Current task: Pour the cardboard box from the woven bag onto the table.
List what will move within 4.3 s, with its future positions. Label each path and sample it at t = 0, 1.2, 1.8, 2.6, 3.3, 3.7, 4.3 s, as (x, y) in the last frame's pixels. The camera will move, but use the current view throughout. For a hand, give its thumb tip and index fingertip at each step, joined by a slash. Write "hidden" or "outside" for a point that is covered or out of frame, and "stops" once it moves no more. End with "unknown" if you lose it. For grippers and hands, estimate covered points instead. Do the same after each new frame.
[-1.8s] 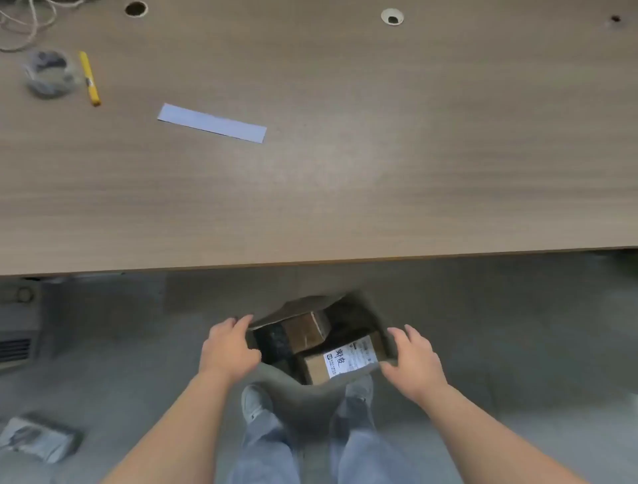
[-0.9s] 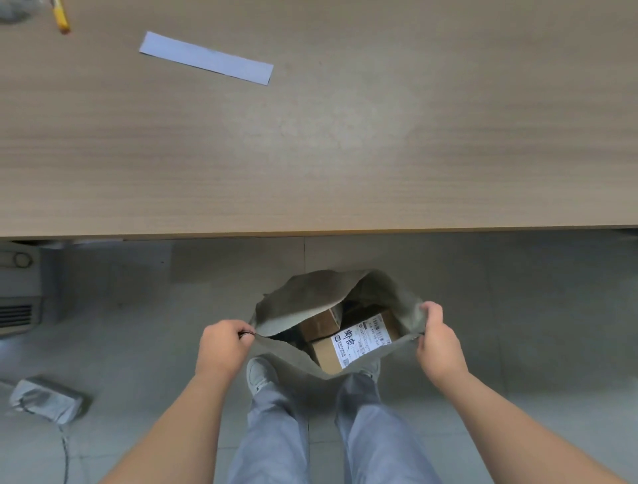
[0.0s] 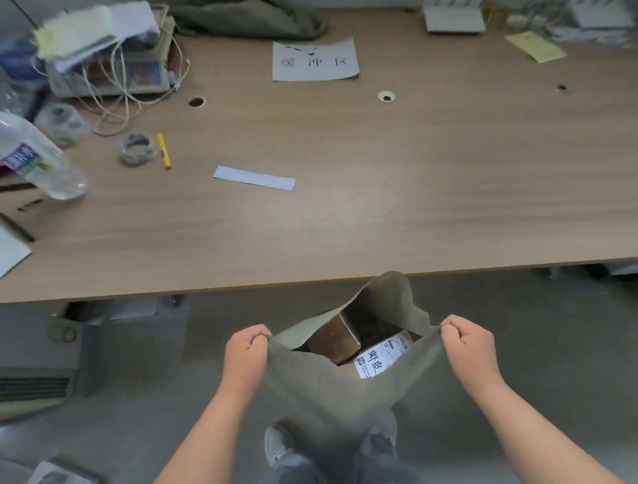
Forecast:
gray-green woven bag: (344, 384) (347, 237) outside outside outside outside outside
left hand: (261, 346)/(263, 354) outside/(14, 33) unknown
right hand: (453, 333)/(454, 347) outside unknown

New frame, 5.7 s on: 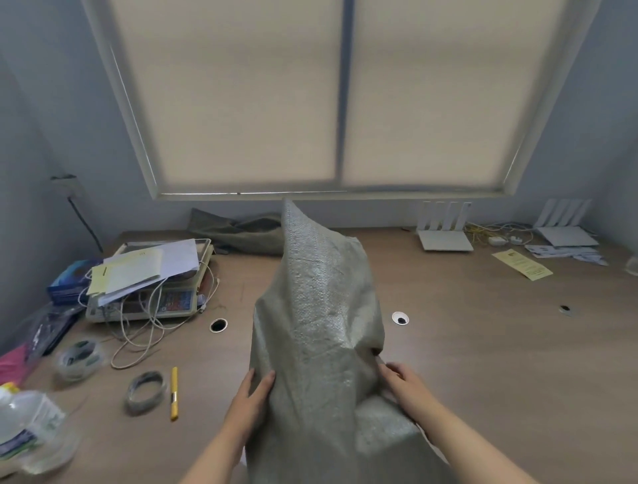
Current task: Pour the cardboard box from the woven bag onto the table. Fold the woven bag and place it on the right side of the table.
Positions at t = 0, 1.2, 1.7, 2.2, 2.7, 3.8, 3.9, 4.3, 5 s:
gray-green woven bag: (321, 364) (336, 395) (338, 396) (341, 396) (345, 373) (338, 316) (338, 334) (337, 295) (321, 324)
left hand: (280, 372)/(255, 366) (288, 449)/(270, 411) unknown
right hand: (371, 359)/(375, 369) (411, 453)/(404, 437) unknown

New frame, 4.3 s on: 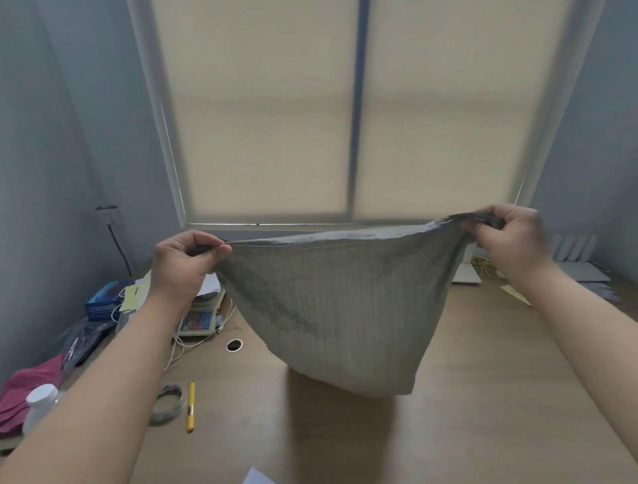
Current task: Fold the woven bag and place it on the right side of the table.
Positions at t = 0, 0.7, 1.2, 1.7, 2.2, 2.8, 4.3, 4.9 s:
gray-green woven bag: (344, 304) (330, 330) (379, 338) (392, 342) (362, 314) (347, 270) (340, 279) (341, 251)
left hand: (230, 250)/(225, 247) (221, 248)/(220, 247) (272, 359)/(262, 346) (339, 410)/(331, 361) (269, 270)/(251, 264) (225, 165)/(217, 163) (236, 204)/(236, 204) (216, 157)/(221, 162)
right hand: (462, 221)/(464, 219) (439, 235)/(442, 235) (463, 221)/(470, 219) (474, 226)/(482, 226) (480, 221)/(482, 219) (477, 158)/(481, 164) (454, 208)/(439, 209) (462, 171)/(461, 176)

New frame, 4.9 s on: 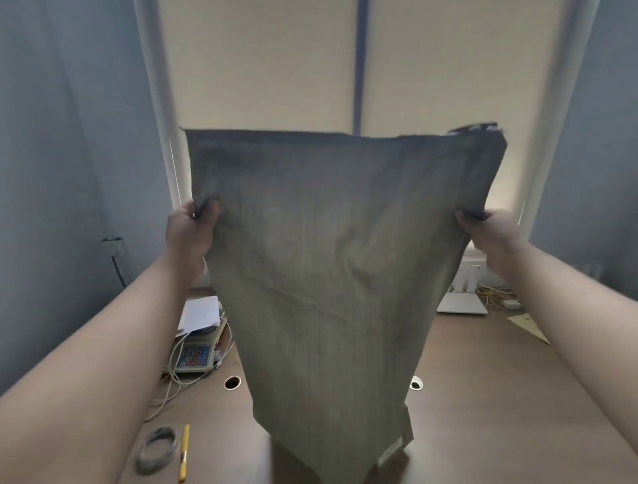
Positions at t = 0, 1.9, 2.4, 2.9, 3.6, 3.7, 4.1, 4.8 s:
gray-green woven bag: (339, 289) hidden hidden (348, 285) (342, 284) (344, 285) (348, 260) (347, 252)

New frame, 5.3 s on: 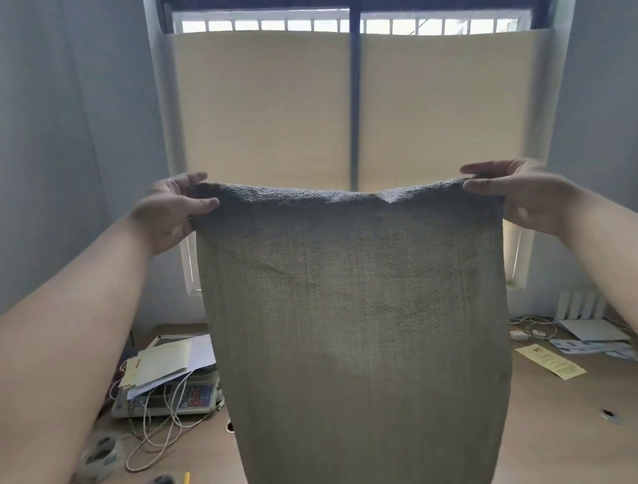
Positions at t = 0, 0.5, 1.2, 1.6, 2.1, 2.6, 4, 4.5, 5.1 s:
gray-green woven bag: (354, 329) (346, 323) (362, 319) (369, 326) (372, 324) (356, 334) (356, 349) (358, 336) (351, 353)
left hand: (215, 201)/(213, 176) (203, 198)/(198, 200) (205, 174)/(201, 180) (240, 236)/(253, 223) (236, 222)/(240, 214) (235, 229)/(237, 238) (227, 277)/(237, 241) (221, 235)/(220, 233) (218, 219)/(219, 222)
right hand: (467, 186)/(460, 172) (469, 188)/(467, 185) (477, 186)/(471, 195) (480, 186)/(473, 190) (476, 211)/(470, 222) (469, 213)/(455, 216) (480, 256)/(472, 229) (497, 225)/(481, 221) (490, 267)/(477, 266)

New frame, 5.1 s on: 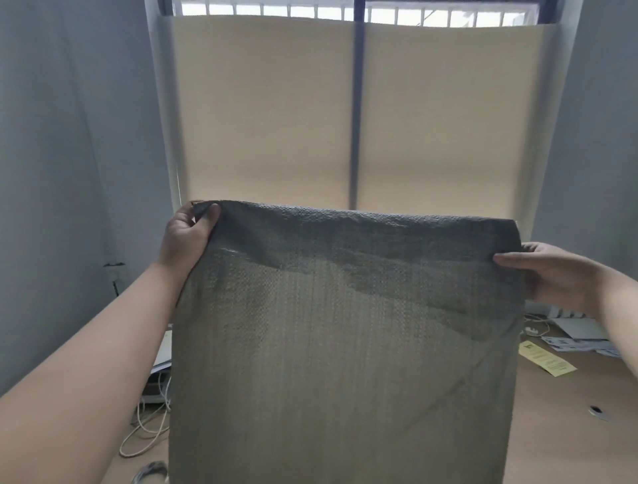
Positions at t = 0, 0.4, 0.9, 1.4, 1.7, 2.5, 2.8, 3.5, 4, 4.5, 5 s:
gray-green woven bag: (347, 344) (356, 355) (360, 345) (357, 349) (360, 346) (365, 310) (370, 326) (371, 314) (370, 319) (365, 315) (360, 291)
left hand: (215, 207)/(216, 210) (251, 250)/(245, 267) (236, 256)/(237, 257) (239, 266)/(237, 263) (229, 278)/(235, 249) (226, 236)/(227, 238) (220, 233)/(223, 237) (246, 277)/(238, 274) (243, 306)/(244, 263) (241, 299)/(246, 263) (237, 271)/(237, 268)
right hand: (489, 262)/(475, 261) (480, 243)/(469, 256) (475, 248)/(465, 264) (465, 256)/(466, 251) (466, 271)/(464, 252) (495, 219)/(479, 218) (490, 227)/(473, 242) (481, 246)/(469, 255) (477, 240)/(489, 247) (478, 295)/(466, 269) (487, 270)/(479, 268)

